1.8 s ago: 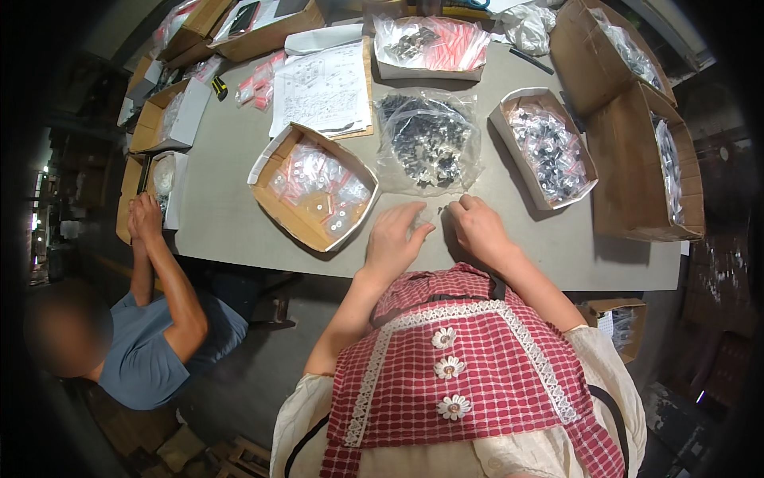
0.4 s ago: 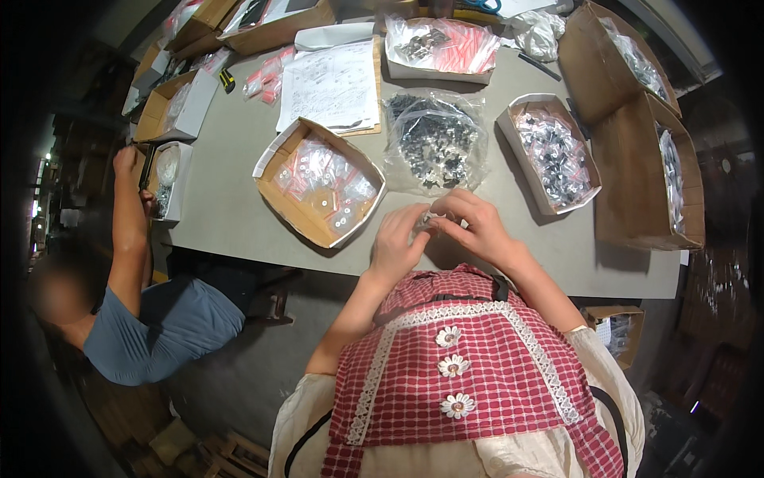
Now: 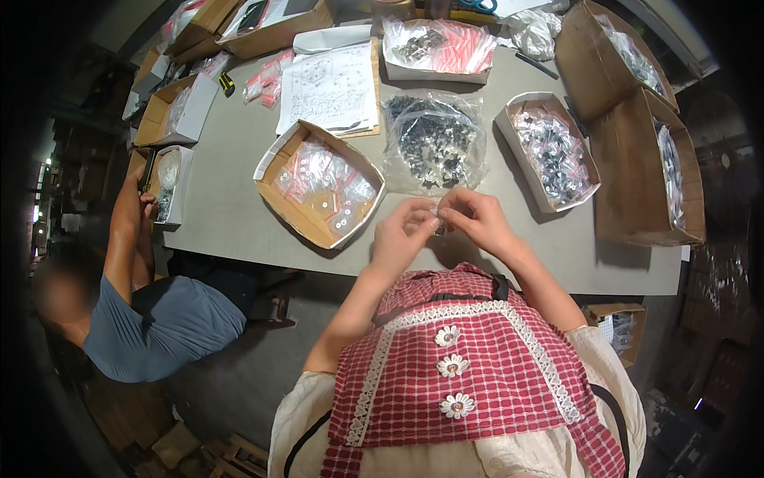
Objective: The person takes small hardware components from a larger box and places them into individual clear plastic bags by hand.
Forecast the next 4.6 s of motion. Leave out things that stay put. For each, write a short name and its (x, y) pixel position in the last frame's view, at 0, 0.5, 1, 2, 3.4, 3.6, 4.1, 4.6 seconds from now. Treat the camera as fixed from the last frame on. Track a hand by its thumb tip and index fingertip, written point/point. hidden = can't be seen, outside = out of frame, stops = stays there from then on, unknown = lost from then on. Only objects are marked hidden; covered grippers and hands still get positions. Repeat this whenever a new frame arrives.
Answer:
small clear zip bag: hidden hidden hidden (410, 205) (432, 233) (430, 235) (439, 239) (426, 236)
left hand: (433, 220)/(432, 208) (430, 215)/(429, 219) (328, 197)/(314, 189) (397, 198)/(404, 203) (429, 223)/(425, 219) (429, 221)/(423, 222) (436, 234)/(430, 232) (433, 244)/(422, 228)
right hand: (443, 213)/(444, 211) (439, 219)/(441, 225) (526, 168)/(519, 170) (424, 208)/(425, 206) (441, 232)/(442, 233) (439, 234)/(443, 237) (447, 218)/(456, 220) (441, 198)/(441, 201)

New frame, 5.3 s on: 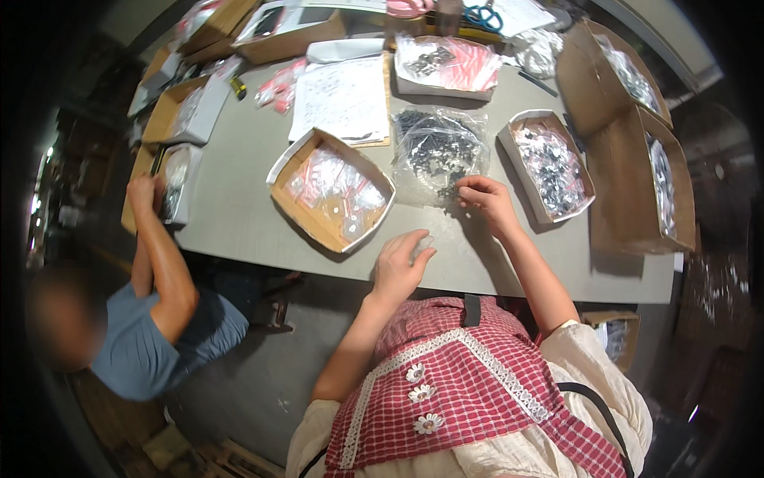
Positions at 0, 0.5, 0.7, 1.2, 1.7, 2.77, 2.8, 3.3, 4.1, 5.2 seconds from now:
small clear zip bag: (424, 245) (431, 251) (437, 244) (438, 238) (428, 232) (440, 237) (440, 238) (441, 242) hidden hidden
left hand: (429, 251)/(424, 234) (435, 261)/(435, 243) (440, 253)/(440, 230) (442, 248)/(440, 229) (434, 240)/(428, 222) (437, 222)/(438, 225) (436, 223)/(437, 226) (434, 221)/(439, 230) (342, 222)/(332, 214) (397, 219)/(392, 218)
right hand: (462, 191)/(458, 187) (473, 226)/(463, 217) (457, 245)/(446, 232) (461, 224)/(470, 219) (458, 208)/(457, 201) (447, 222)/(447, 221) (446, 223)/(446, 222) (448, 223)/(449, 230) (504, 191)/(498, 190) (431, 228)/(431, 232)

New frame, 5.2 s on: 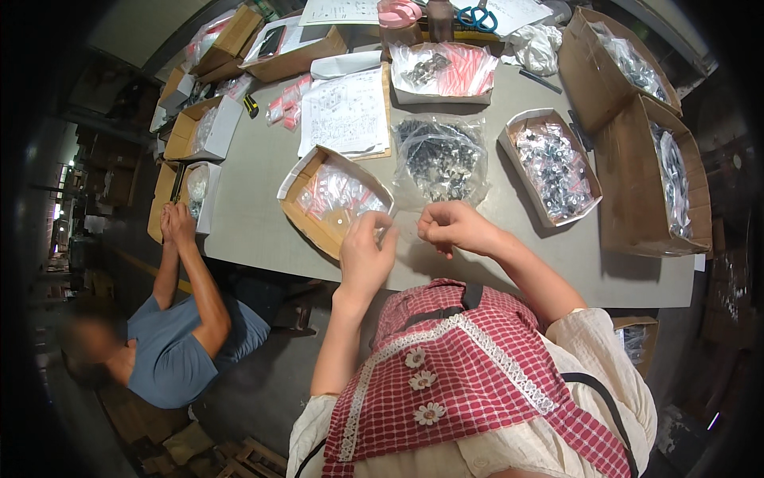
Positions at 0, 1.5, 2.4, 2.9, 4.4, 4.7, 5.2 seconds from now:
small clear zip bag: (406, 222) (426, 236) (423, 241) (422, 239) (441, 233) (445, 237) (440, 243)
left hand: (393, 228)/(389, 227) (429, 242)/(419, 221) (435, 246)/(425, 228) (431, 243)/(423, 228) (445, 237)/(445, 220) (433, 224)/(437, 226) (430, 220)/(431, 229)
right hand: (425, 235)/(426, 239) (433, 234)/(437, 241) (457, 203)/(447, 195) (467, 210)/(451, 197) (453, 231)/(448, 220) (451, 228)/(450, 217) (445, 221)/(444, 231)

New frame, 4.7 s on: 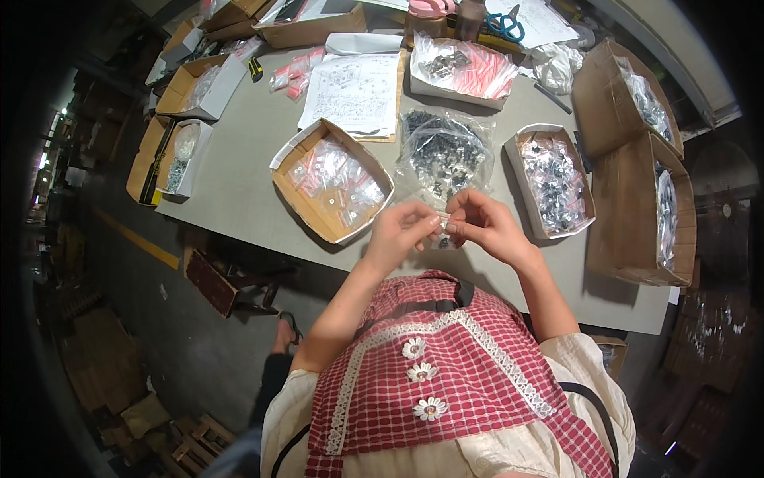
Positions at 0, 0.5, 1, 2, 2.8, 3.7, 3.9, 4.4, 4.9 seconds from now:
small clear zip bag: (443, 233) (438, 238) (536, 184) hidden hidden hidden hidden hidden hidden
small clear zip bag: hidden hidden hidden (396, 193) (426, 233) (443, 233) (438, 232) (422, 225) (429, 227)
left hand: (433, 218)/(436, 221) (431, 214)/(430, 223) (365, 188)/(349, 187) (344, 188)/(335, 173) (424, 228)/(417, 228) (441, 244)/(438, 222) (439, 243)/(441, 220) (429, 235)/(430, 217) (432, 237)/(435, 219)
right hand: (451, 225)/(450, 214) (446, 217)/(443, 227) (530, 193)/(522, 196) (402, 196)/(405, 193) (428, 236)/(437, 238) (454, 232)/(458, 233) (445, 227)/(446, 237) (451, 224)/(451, 216) (479, 221)/(466, 210)

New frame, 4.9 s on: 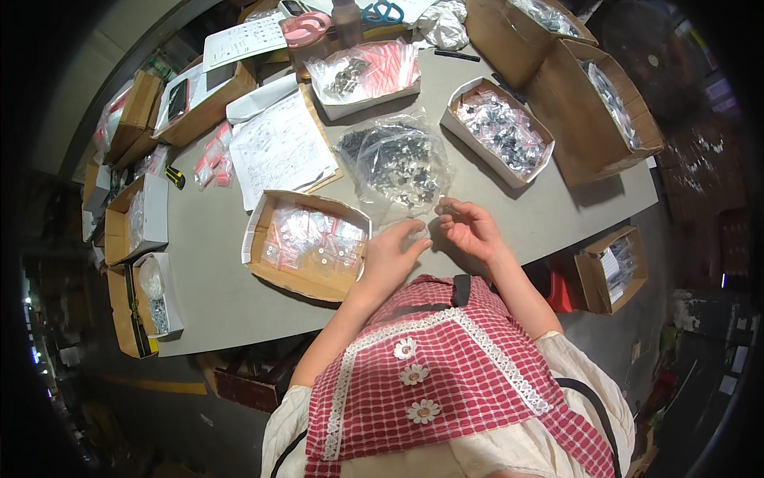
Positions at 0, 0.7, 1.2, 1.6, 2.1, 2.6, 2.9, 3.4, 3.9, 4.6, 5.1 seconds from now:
small clear zip bag: (419, 235) (415, 230) (422, 235) (422, 235) (413, 234) (356, 253) (354, 266) (355, 288) (390, 284) (403, 247) (393, 237)
left hand: (427, 242)/(420, 225) (425, 240)/(414, 224) (434, 240)/(430, 221) (432, 239)/(424, 219) (426, 238)/(416, 219) (373, 255)/(361, 237) (364, 270)/(355, 253) (371, 287)/(358, 267) (401, 282)/(393, 261) (397, 269)/(389, 238) (384, 236)/(381, 233)
right hand: (458, 204)/(441, 200) (466, 180)/(430, 197) (444, 200)/(416, 210) (451, 206)/(417, 211) (450, 225)/(433, 219) (411, 289)/(406, 273) (413, 284)/(409, 277) (417, 287)/(419, 282) (400, 290)/(399, 279) (417, 234)/(406, 235) (406, 238)/(400, 219)

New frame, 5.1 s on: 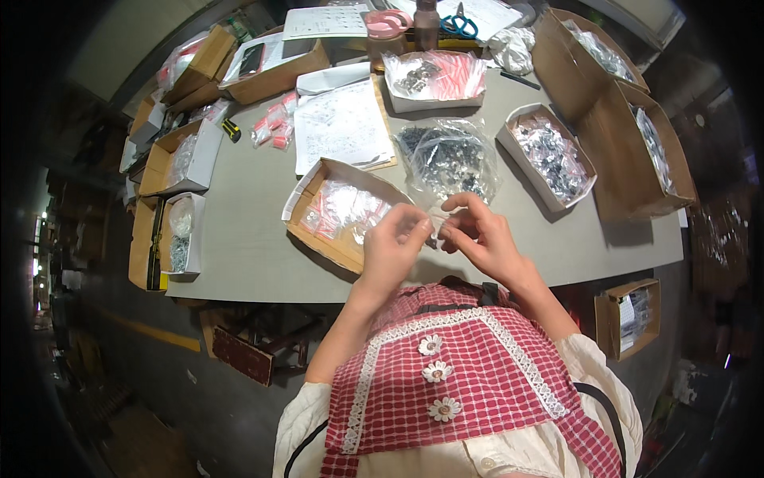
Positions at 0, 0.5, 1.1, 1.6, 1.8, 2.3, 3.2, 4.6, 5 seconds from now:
small clear zip bag: hidden hidden hidden (404, 201) (400, 209) (417, 217) (443, 258) (441, 235) (436, 233)
left hand: (427, 224)/(425, 222) (440, 230)/(434, 230) (393, 217)/(372, 207) (394, 211)/(392, 205) (391, 214)/(388, 210) (407, 212)/(397, 197) (442, 247)/(440, 255) (450, 244)/(444, 222) (445, 241)/(437, 220)
right hand: (448, 230)/(446, 211) (447, 234)/(450, 235) (537, 173)/(536, 172) (411, 196)/(406, 195) (403, 197)/(398, 195) (425, 212)/(422, 205) (447, 247)/(451, 257) (464, 212)/(460, 207) (451, 206)/(456, 203)

